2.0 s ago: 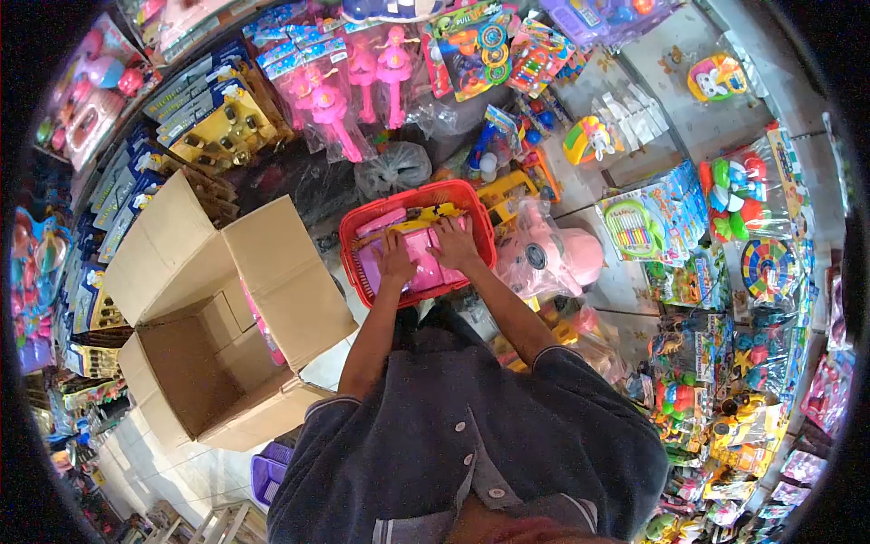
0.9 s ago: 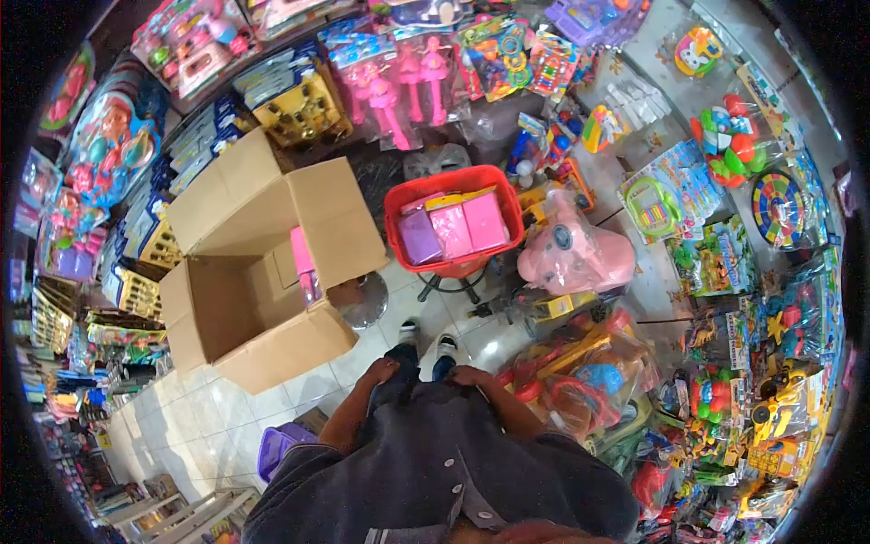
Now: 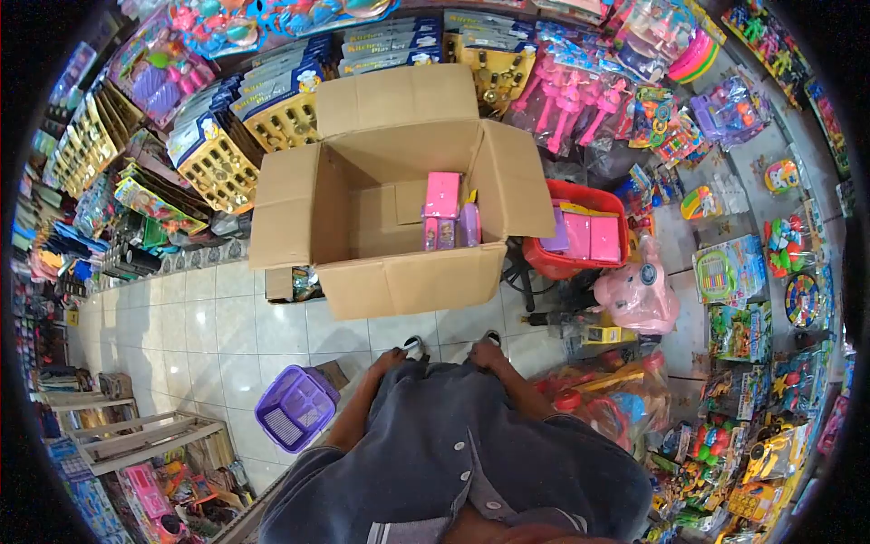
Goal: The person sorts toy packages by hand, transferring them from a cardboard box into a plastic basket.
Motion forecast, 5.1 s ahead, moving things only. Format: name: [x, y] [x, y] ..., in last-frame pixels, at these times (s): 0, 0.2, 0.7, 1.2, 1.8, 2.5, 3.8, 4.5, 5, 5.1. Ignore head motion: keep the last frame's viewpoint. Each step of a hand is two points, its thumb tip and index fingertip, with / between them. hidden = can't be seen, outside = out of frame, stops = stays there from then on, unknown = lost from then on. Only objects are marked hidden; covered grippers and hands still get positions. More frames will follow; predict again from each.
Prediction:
purple toy package with yellow header: [447, 234] [447, 234] [447, 234] [447, 234] [438, 239] [430, 226] [434, 246] [558, 298] [626, 309] [634, 310]
purple toy package with yellow header: [470, 223] [470, 223] [470, 223] [464, 231] [457, 239] [451, 241] [463, 254] [559, 315] [630, 329] [630, 332]
left hand: [407, 353]/[405, 355] [395, 336]/[397, 335] [405, 257]/[416, 250] [432, 196]/[432, 201] [440, 232]/[432, 237] [442, 219]/[434, 219] [422, 234]/[442, 242] [541, 290]/[531, 281] [603, 297]/[592, 290] [610, 300]/[598, 292]
right hand: [468, 354]/[474, 351] [446, 327]/[449, 321] [433, 253]/[431, 244] [446, 188]/[467, 175] [433, 222]/[447, 204] [431, 217]/[459, 200] [467, 229]/[477, 224] [567, 297]/[577, 290] [642, 319]/[645, 319] [644, 320]/[645, 318]

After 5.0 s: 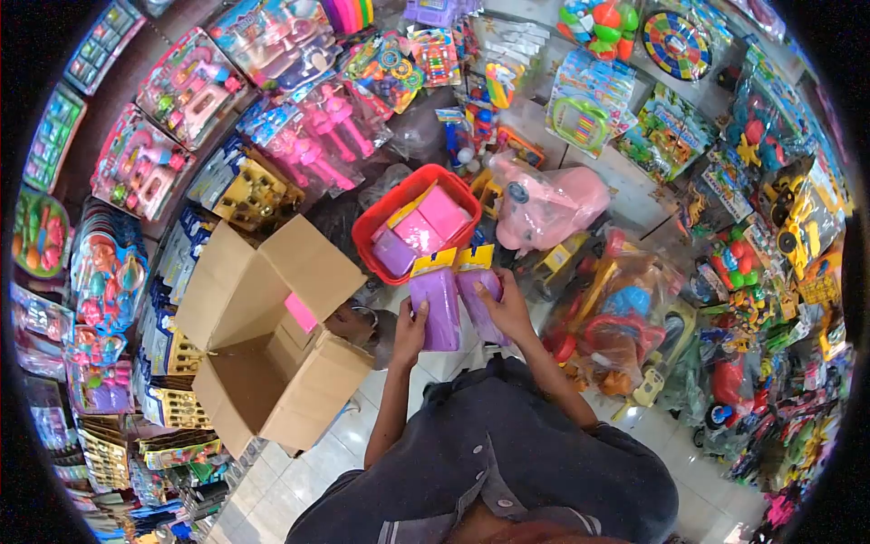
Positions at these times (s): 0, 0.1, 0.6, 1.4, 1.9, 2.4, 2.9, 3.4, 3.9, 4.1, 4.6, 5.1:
purple toy package with yellow header: [434, 306] [444, 299] [420, 266] [381, 220] [387, 224] [390, 228] [392, 214] [381, 212] [386, 216] [385, 214] [386, 213] [381, 219]
purple toy package with yellow header: [483, 299] [491, 298] [472, 264] [410, 189] [412, 188] [421, 193] [416, 185] [421, 189] stops
left hand: [425, 302]/[422, 297] [435, 297]/[432, 293] [411, 265]/[406, 266] [376, 219]/[372, 222] [382, 222]/[376, 222] [383, 225]/[375, 227] [376, 207]/[376, 207] [383, 217]/[375, 208] [385, 221]/[378, 211] [384, 219]/[374, 210] [390, 217]/[384, 205] [408, 237]/[397, 222]
right hand: [478, 286]/[494, 272] [486, 280]/[499, 268] [470, 251]/[481, 240] [421, 183]/[409, 168] [410, 194]/[398, 180] [408, 199]/[408, 192] [407, 197]/[391, 189] [407, 207]/[393, 194] [408, 209]/[403, 186] [409, 209]/[405, 191] [422, 187]/[432, 175] [424, 231]/[425, 208]

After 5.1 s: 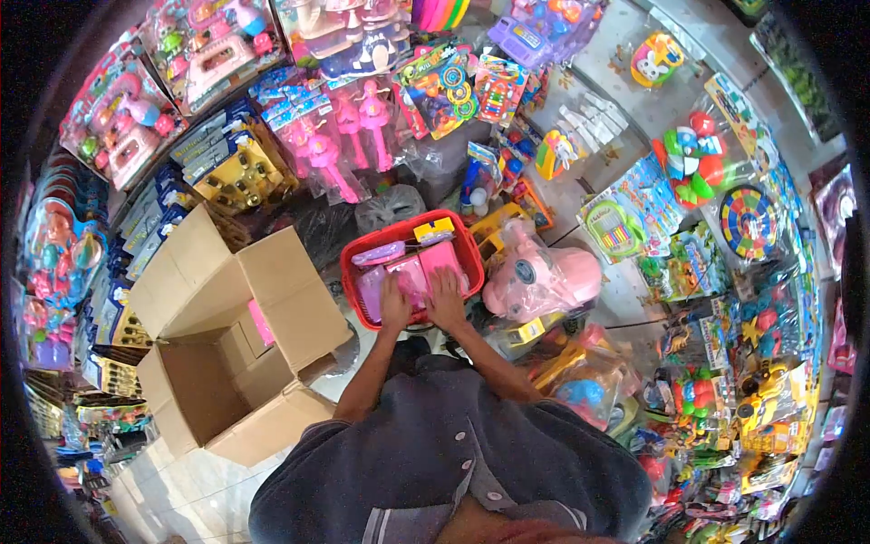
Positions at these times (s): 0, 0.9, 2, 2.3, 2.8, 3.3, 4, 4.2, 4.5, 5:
pink toy package with printed front: [261, 322] [261, 322] [261, 322] [259, 319] [265, 315] [215, 333] [297, 389] [343, 394] [392, 390] [431, 362]
left hand: [404, 292]/[397, 272] [362, 370]/[359, 355] [198, 328]/[197, 320] [251, 321]/[249, 318] [262, 334]/[258, 326] [213, 360]/[206, 347] [295, 424]/[286, 406] [327, 414]/[326, 400] [377, 395]/[366, 377] [418, 370]/[408, 355]
right hand: [425, 295]/[433, 271] [366, 351]/[367, 330] [212, 320]/[207, 309] [257, 310]/[259, 298] [268, 322]/[282, 308] [225, 337]/[237, 324] [281, 402]/[307, 377] [337, 408]/[348, 381] [402, 404]/[395, 390] [453, 356]/[449, 350]

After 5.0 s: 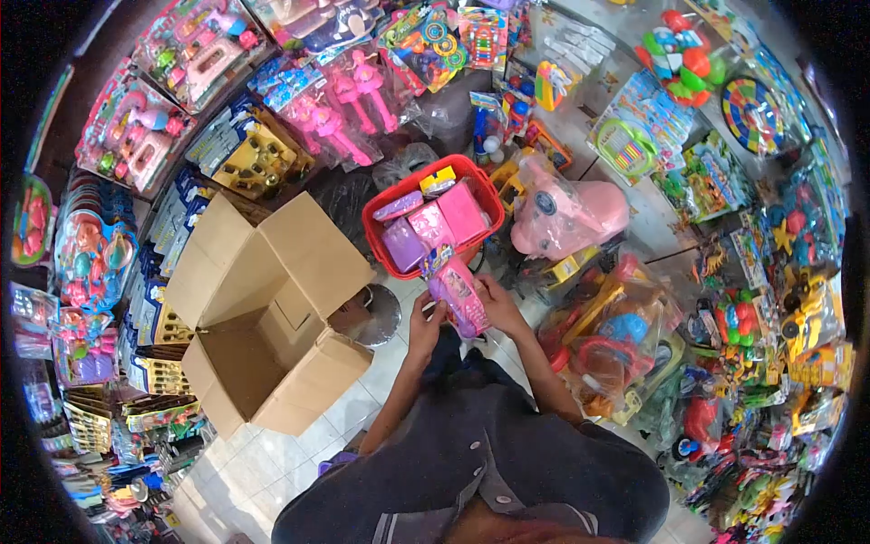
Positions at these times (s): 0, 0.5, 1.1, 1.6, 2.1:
pink toy package with printed front: [457, 295] [434, 236] stops
left hand: [443, 303]/[434, 291] [411, 230]/[410, 226] [419, 237]/[406, 227] [424, 237]/[406, 228] [375, 249]/[359, 249]
right hand: [475, 282]/[472, 279] [440, 233]/[447, 213] [440, 242]/[445, 212] [447, 237]/[444, 207] [478, 185]/[495, 171]

